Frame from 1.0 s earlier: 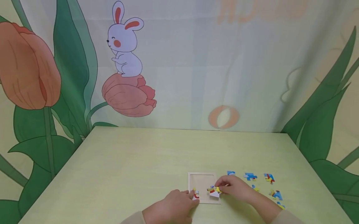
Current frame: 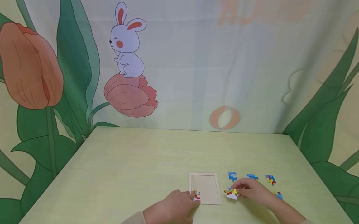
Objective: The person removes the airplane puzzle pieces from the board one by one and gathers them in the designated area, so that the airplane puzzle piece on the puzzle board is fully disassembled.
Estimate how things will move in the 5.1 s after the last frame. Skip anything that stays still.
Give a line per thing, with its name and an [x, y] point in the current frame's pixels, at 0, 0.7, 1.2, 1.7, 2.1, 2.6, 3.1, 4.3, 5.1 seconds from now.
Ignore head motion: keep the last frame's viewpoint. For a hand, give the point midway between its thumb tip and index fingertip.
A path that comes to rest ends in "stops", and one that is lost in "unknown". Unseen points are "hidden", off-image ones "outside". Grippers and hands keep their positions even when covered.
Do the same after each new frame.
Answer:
white, yellow and red puzzle piece: [231, 194] [242, 195] [250, 196] [256, 200] [260, 203] [262, 208] [263, 210] hidden [263, 209]
right hand: [230, 184] [238, 185] [246, 186] [252, 189] [255, 191] [256, 194] [256, 196] [207, 185] unknown

